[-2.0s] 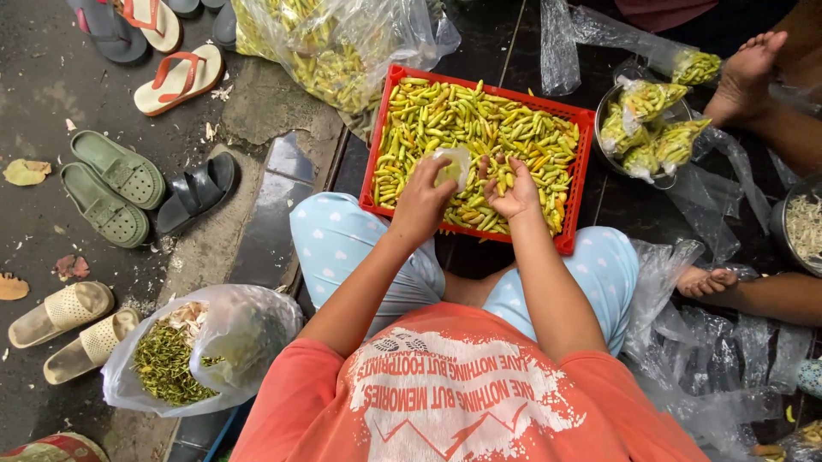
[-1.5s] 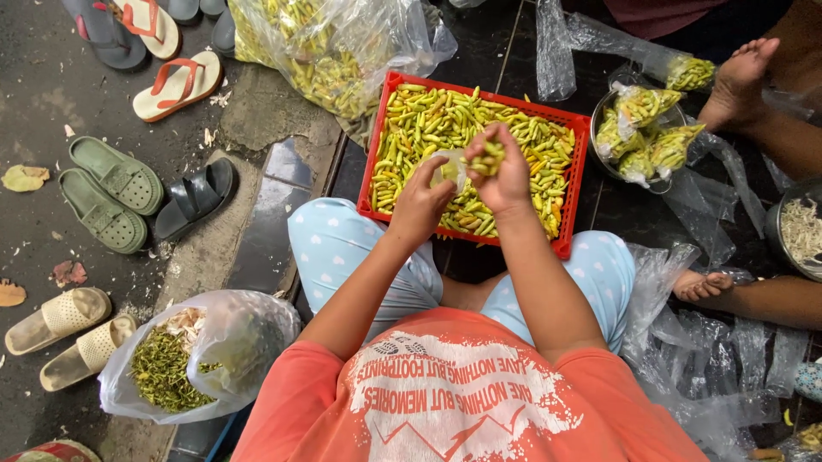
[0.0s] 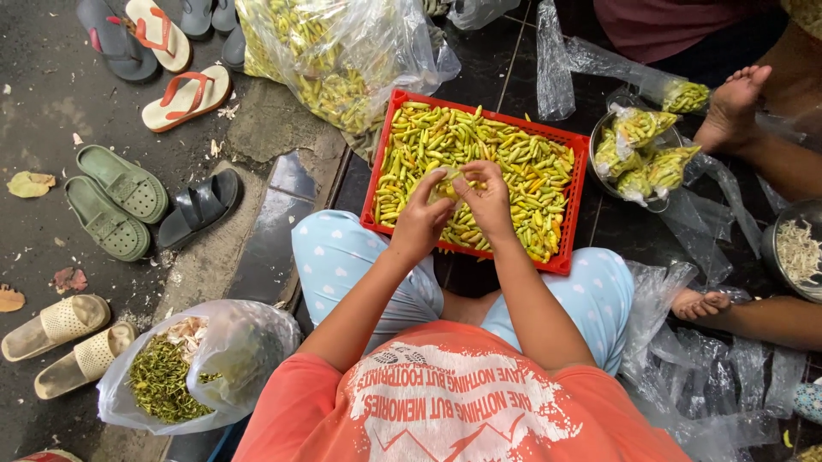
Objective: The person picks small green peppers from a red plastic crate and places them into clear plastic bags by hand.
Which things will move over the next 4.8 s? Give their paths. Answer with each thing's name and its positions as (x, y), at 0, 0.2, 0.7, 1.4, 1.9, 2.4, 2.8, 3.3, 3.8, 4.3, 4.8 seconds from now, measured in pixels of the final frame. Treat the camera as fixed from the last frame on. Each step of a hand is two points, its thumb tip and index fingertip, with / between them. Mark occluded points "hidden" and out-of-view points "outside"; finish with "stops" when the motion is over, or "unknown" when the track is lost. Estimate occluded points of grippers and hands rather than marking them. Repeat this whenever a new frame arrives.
small clear plastic bag: (448, 186) (453, 189) (455, 175) (478, 275) (432, 312) (471, 228) (506, 219) (503, 255) (491, 258) (481, 239) (485, 246)
left hand: (452, 206)/(454, 205) (453, 211)/(451, 212) (450, 190)/(446, 189) (480, 293)/(469, 299) (449, 298)/(430, 294) (444, 242)/(455, 252) (467, 260)/(456, 258) (483, 249)/(482, 254) (480, 241)/(481, 240) (471, 232)/(471, 225) (471, 228)/(472, 229)
right hand: (454, 176)/(461, 167) (457, 183)/(464, 175) (458, 189)/(469, 185) (510, 205)/(511, 223) (434, 305)/(440, 252) (442, 269)/(442, 255) (477, 259)/(481, 258) (495, 225)/(488, 230) (484, 237)/(477, 226) (481, 232)/(487, 218) (472, 231)/(485, 214)

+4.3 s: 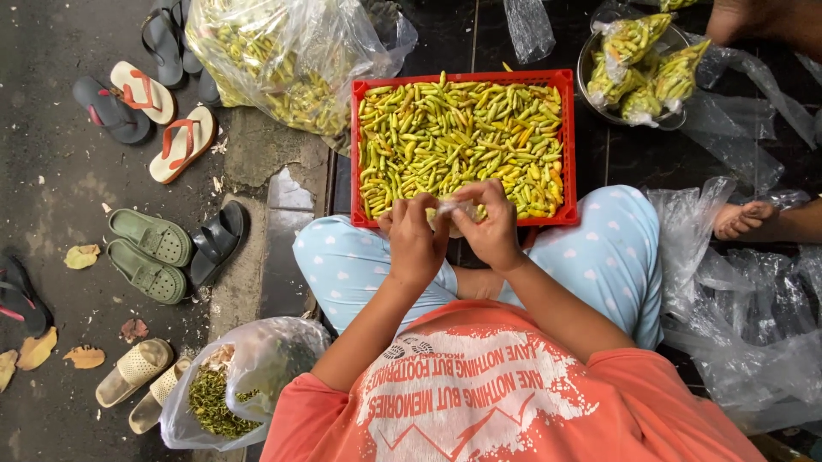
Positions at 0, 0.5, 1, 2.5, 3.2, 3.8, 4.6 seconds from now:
small clear plastic bag: (448, 218) (452, 226) (458, 236) (647, 82) stops
small clear plastic bag: hidden hidden hidden (476, 196) (449, 213) (462, 225) (452, 222)
left hand: (443, 212)/(437, 205) (439, 208)/(440, 209) (447, 211)/(446, 215) (462, 223)/(459, 223) (469, 248)/(463, 243) (467, 245)/(461, 235) (448, 243)/(448, 242)
right hand: (454, 210)/(454, 194) (445, 210)/(454, 190) (451, 220)/(449, 227) (457, 220)/(468, 219) (470, 214)/(473, 198) (467, 215)/(469, 196) (458, 220)/(446, 211)

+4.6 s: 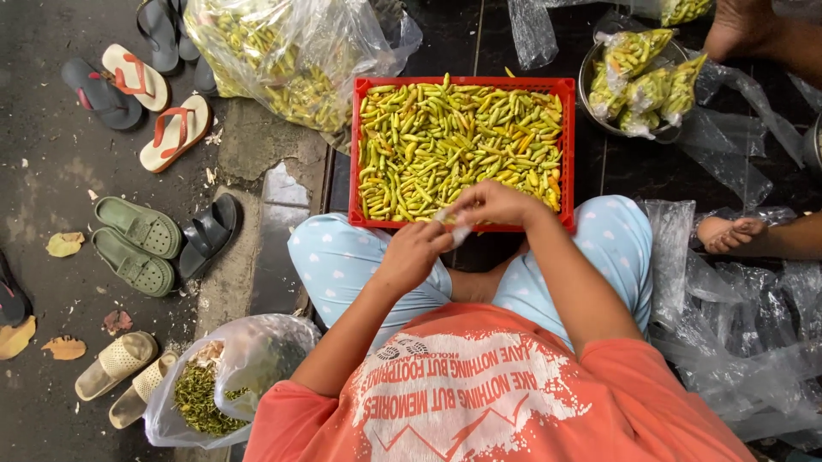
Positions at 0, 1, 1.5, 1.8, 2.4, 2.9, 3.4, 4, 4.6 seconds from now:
small clear plastic bag: (451, 225) (407, 199) (421, 190) (437, 186) (448, 173) (445, 171) (446, 180) (415, 183) (426, 176)
handful of green peppers: hidden (448, 170) (480, 168) (485, 172) (458, 163) (448, 172) hidden hidden hidden
left hand: (446, 245)/(447, 244) (408, 218)/(406, 213) (423, 210)/(416, 206) (439, 203)/(433, 200) (459, 197)/(456, 192) (451, 194)/(453, 193) (451, 203)/(448, 204) (419, 202)/(418, 202) (428, 196)/(428, 196)
right hand: (457, 222)/(446, 213) (427, 173)/(435, 162) (489, 143)/(468, 142) (492, 144)/(478, 149) (465, 145)/(461, 142) (463, 172)/(458, 158) (456, 183)/(455, 168) (428, 165)/(447, 140) (447, 148)/(449, 138)

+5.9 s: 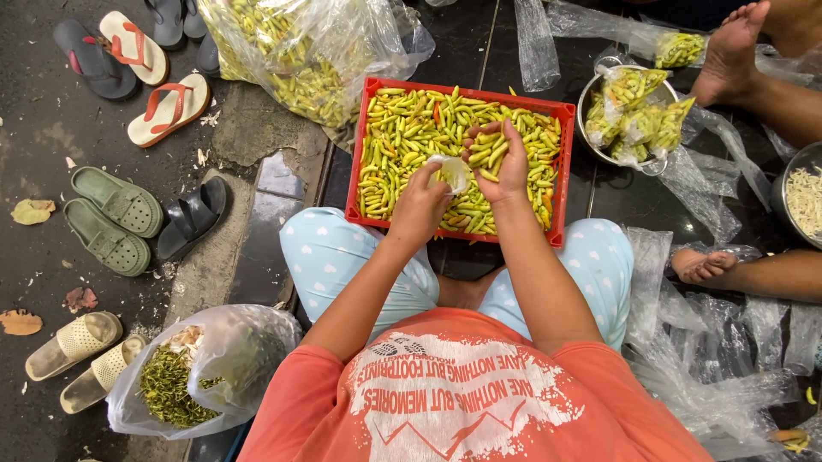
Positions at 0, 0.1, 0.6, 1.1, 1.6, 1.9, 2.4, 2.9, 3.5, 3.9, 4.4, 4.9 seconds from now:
small clear plastic bag: (450, 175) (451, 174) (443, 170) (418, 153) (415, 152) (428, 163) (442, 166) (442, 168) (429, 169) (436, 182) (442, 164) (422, 138)
handful of green peppers: hidden hidden hidden hidden (446, 173) (479, 166) (492, 152) (445, 162) hidden hidden hidden hidden
left hand: (447, 195)/(447, 194) (449, 194)/(448, 193) (448, 194)/(448, 191) (420, 172)/(421, 174) (421, 171)/(421, 173) (430, 181)/(430, 183) (447, 189)/(444, 188) (447, 190)/(446, 188) (436, 190)/(440, 184) (438, 199)/(435, 199) (438, 194)/(437, 193) (430, 149)/(425, 153)
right hand: (506, 121)/(486, 130) (502, 119)/(481, 128) (476, 139)/(437, 140) (426, 182)/(441, 144) (431, 175)/(439, 159) (476, 145)/(472, 138) (514, 113)/(498, 125) (473, 130)/(437, 143) (434, 174)/(436, 165) (436, 181)/(438, 177) (445, 170)/(445, 158) (459, 155)/(463, 145)

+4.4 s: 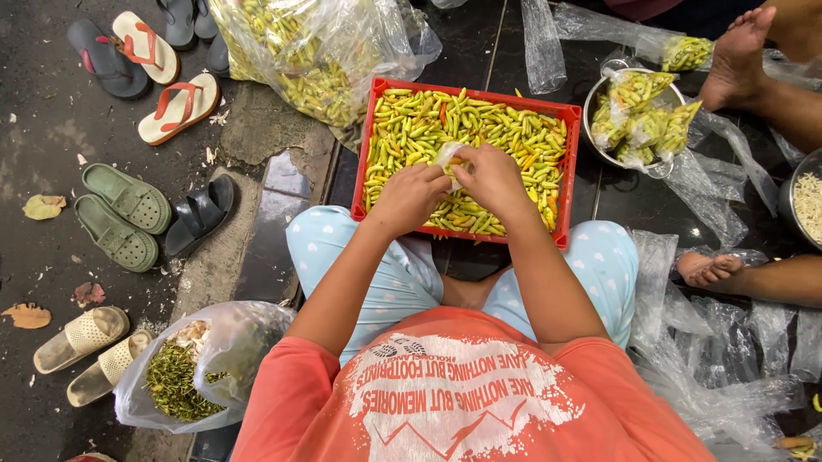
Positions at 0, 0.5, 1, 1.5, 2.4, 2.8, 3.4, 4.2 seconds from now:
small clear plastic bag: (450, 163) (430, 136) (427, 142) (432, 144) (439, 147) stops
handful of green peppers: hidden hidden hidden (487, 170) (456, 126) (445, 135) hidden hidden
left hand: (445, 192)/(444, 191) (438, 147)/(433, 151) (427, 158)/(424, 163) (433, 166)/(431, 171) (440, 176)/(440, 173) (440, 177)/(441, 172) (438, 176)/(437, 173) (436, 182)/(435, 176)
right hand: (453, 168)/(453, 157) (466, 154)/(470, 144) (433, 195)/(448, 174) (489, 143)/(476, 146) (477, 88)/(463, 89) (459, 107)/(437, 115) (451, 144)/(410, 153) (453, 156)/(452, 120)

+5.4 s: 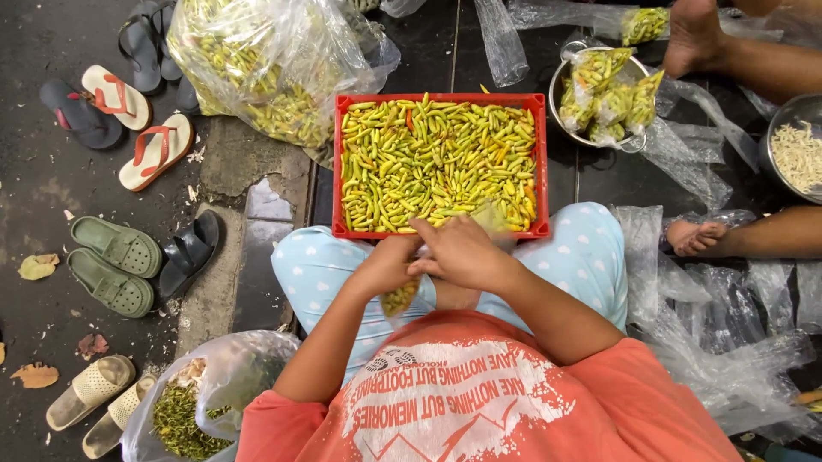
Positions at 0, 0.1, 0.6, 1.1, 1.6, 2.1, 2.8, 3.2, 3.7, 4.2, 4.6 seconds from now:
small clear plastic bag: (405, 285) (395, 279) (405, 211) (435, 232) (445, 246) (440, 235) (437, 249) (447, 241) (446, 230) (441, 239) (447, 244)
left hand: (429, 264)/(423, 256) (426, 277)/(416, 272) (401, 223)/(410, 223) (428, 225)/(421, 231) (426, 232)/(429, 238) (430, 231)/(435, 233) (434, 237)/(435, 237) (436, 235)/(447, 228) (428, 229)/(435, 220) (436, 231)/(437, 230) (446, 231)/(447, 233)
right hand: (411, 268)/(412, 223) (429, 258)/(429, 245) (412, 256)/(411, 248) (433, 232)/(437, 230) (432, 221)/(431, 227) (430, 213)/(441, 216) (437, 237)/(433, 229) (443, 233)/(441, 210) (443, 228)/(453, 207) (444, 225)/(451, 215) (454, 235)/(436, 228)

